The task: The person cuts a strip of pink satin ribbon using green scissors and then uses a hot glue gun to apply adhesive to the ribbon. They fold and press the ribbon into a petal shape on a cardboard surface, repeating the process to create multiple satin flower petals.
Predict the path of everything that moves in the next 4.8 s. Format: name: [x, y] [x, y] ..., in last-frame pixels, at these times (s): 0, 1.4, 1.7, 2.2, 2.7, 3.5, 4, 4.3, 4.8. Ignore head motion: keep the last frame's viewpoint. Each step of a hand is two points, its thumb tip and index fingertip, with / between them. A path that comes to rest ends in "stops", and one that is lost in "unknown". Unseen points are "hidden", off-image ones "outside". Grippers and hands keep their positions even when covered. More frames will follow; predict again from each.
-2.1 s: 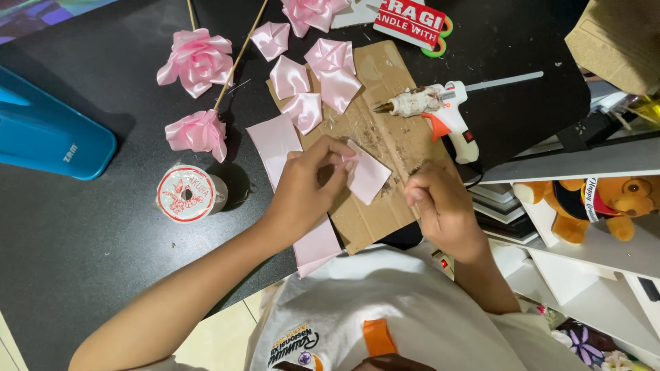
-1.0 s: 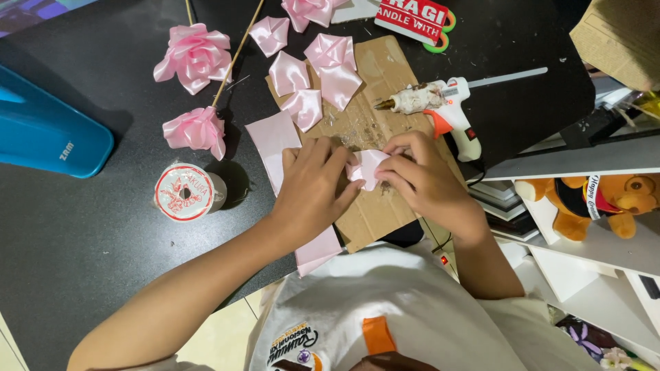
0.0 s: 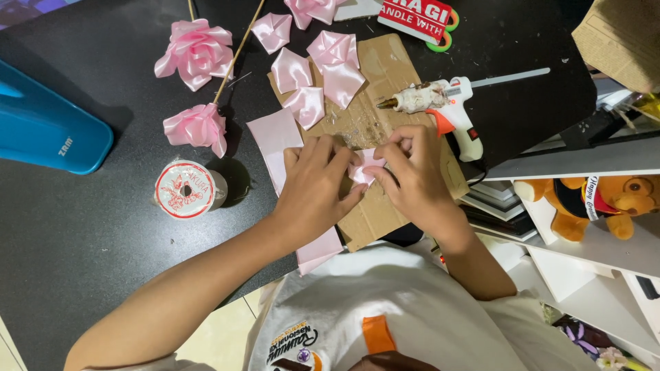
white and orange hot glue gun: [440, 100] [440, 100] [440, 100] [440, 100] [471, 84] [429, 107] stops
left hand: [361, 187]/[354, 168] [365, 196]/[368, 187] [362, 202]/[371, 187] [350, 210]/[368, 190] [346, 210]/[365, 190] [359, 208]/[371, 184] stops
right hand: [366, 165]/[378, 159] [377, 182]/[380, 174] [377, 185]/[379, 174] [437, 142]/[470, 118] [449, 129]/[482, 111] [442, 144]/[450, 108] stops

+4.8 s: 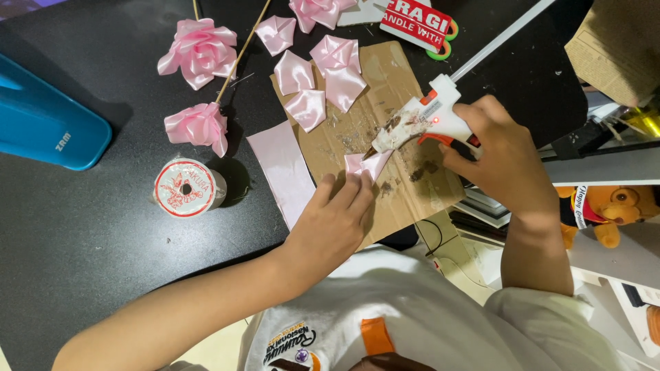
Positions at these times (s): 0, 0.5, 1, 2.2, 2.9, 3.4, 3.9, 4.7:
white and orange hot glue gun: [431, 114] [429, 118] [445, 100] [439, 98] stops
right hand: [445, 149]/[451, 116] [441, 154]/[452, 119] [444, 135]/[465, 108] [374, 164]/[393, 163] [375, 165]/[381, 161] [373, 167]/[371, 166] [375, 174]/[369, 168] [376, 177]/[371, 174]

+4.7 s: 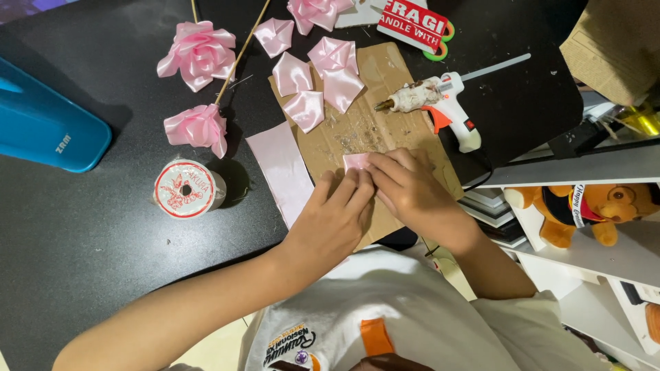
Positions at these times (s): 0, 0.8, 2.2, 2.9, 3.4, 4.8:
left hand: [358, 208]/[368, 188] [359, 207]/[367, 186] [357, 205]/[367, 188] [344, 175]/[348, 167] [353, 167]/[349, 167] [352, 162]/[350, 159]
right hand: [373, 177]/[369, 174] [377, 178]/[366, 168] [372, 157]/[370, 155] [379, 172]/[381, 171] [376, 182]/[371, 169] [377, 168]/[376, 165]

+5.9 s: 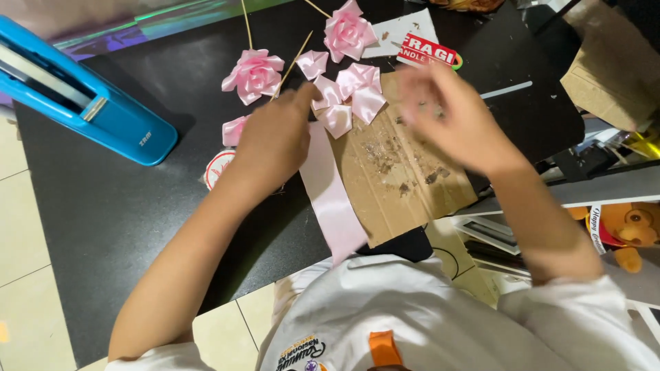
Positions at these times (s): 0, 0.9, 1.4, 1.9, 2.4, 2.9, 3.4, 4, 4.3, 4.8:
long pink satin ribbon strip: [328, 194] [359, 172] [338, 172] [332, 119] [340, 188] [354, 174] [347, 172] [348, 172] [351, 164] [356, 167]
red and white FRAGILE label card: [427, 52] [431, 42] [428, 57] [432, 56] [362, 145] [370, 152] [370, 146] [375, 151] [377, 145] [381, 147]
left hand: [291, 130]/[314, 102] [270, 90]/[259, 93] [292, 67]/[294, 70] [305, 103]/[338, 62] [324, 128]/[361, 76] [347, 137]/[377, 98] [346, 139]/[376, 129] [372, 130]/[387, 128] [373, 121]/[392, 118] [375, 130]/[396, 122]
right hand: [405, 113]/[400, 80] [446, 43]/[452, 21] [430, 83]/[438, 51] [450, 58]/[455, 64] [376, 157]/[385, 137] [380, 164]/[374, 157] [374, 158]/[378, 164] [386, 161]/[384, 171] [388, 154]/[382, 167] [391, 157]/[387, 174]

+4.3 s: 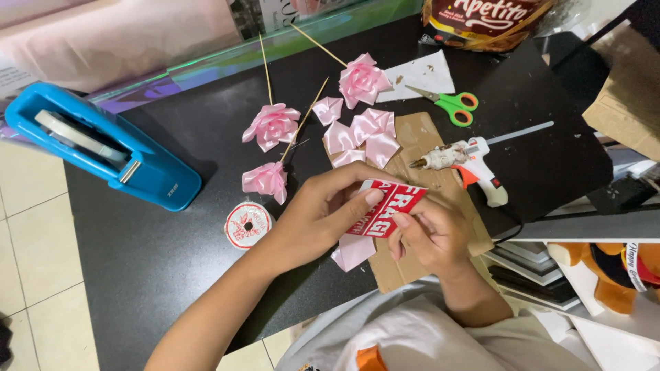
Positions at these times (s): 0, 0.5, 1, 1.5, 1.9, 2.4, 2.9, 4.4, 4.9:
long pink satin ribbon strip: [354, 248] [358, 249] [356, 247] [350, 242] [321, 220] [318, 215] [321, 232] stops
red and white FRAGILE label card: [385, 208] [389, 209] [392, 207] [381, 189] [330, 153] [317, 144] [327, 157] stops
green-handled scissors: [447, 102] [447, 102] [447, 102] [447, 102] [445, 101] [479, 142] [405, 193] [407, 192] [409, 188]
left hand: [379, 193]/[398, 186] [381, 202]/[403, 188] [381, 200]/[403, 187] [371, 191]/[389, 163] [325, 152]/[331, 115] [314, 142]/[315, 106] [322, 155]/[328, 117] [318, 158]/[324, 117] [322, 159]/[326, 122]
right hand: [397, 213]/[392, 222] [400, 214]/[397, 228] [400, 212]/[393, 218] [462, 189]/[441, 217] [461, 117]/[469, 110] [499, 163]/[498, 142] [442, 222]/[449, 189] [450, 210]/[457, 184] [454, 203]/[466, 180]

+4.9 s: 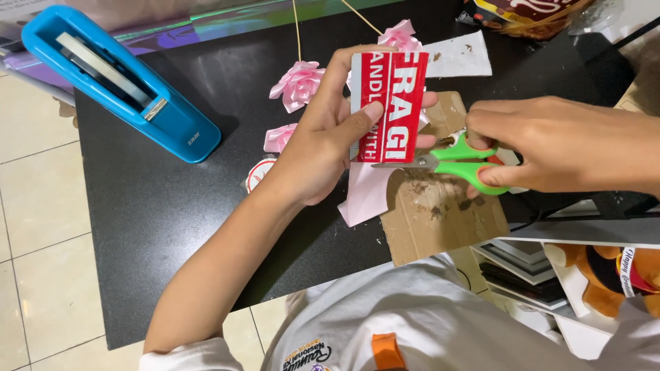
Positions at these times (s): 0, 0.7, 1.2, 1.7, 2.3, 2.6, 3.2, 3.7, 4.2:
long pink satin ribbon strip: [367, 187] [365, 190] [362, 188] [355, 198] [365, 201] stops
red and white FRAGILE label card: [388, 107] [391, 110] [395, 115] [392, 114] [396, 117] [396, 116] [396, 112] [390, 107] [390, 106]
green-handled scissors: [440, 162] [436, 163] [434, 167] [435, 165] [431, 173] [433, 170] [427, 173] [424, 169] [417, 171]
left hand: [384, 103]/[387, 68] [388, 105]/[389, 68] [392, 109]/[394, 75] [390, 110]/[394, 74] [393, 113]/[396, 72] [394, 115]/[396, 74] [394, 111]/[397, 68] [387, 106]/[387, 73] [386, 103]/[384, 65]
right hand: [485, 181]/[501, 158] [481, 182]/[494, 158] [476, 185]/[492, 158] [481, 183]/[496, 158] [467, 193]/[485, 168] [471, 186]/[486, 165] [463, 189]/[477, 170] [457, 183]/[466, 166] [448, 184]/[426, 157]

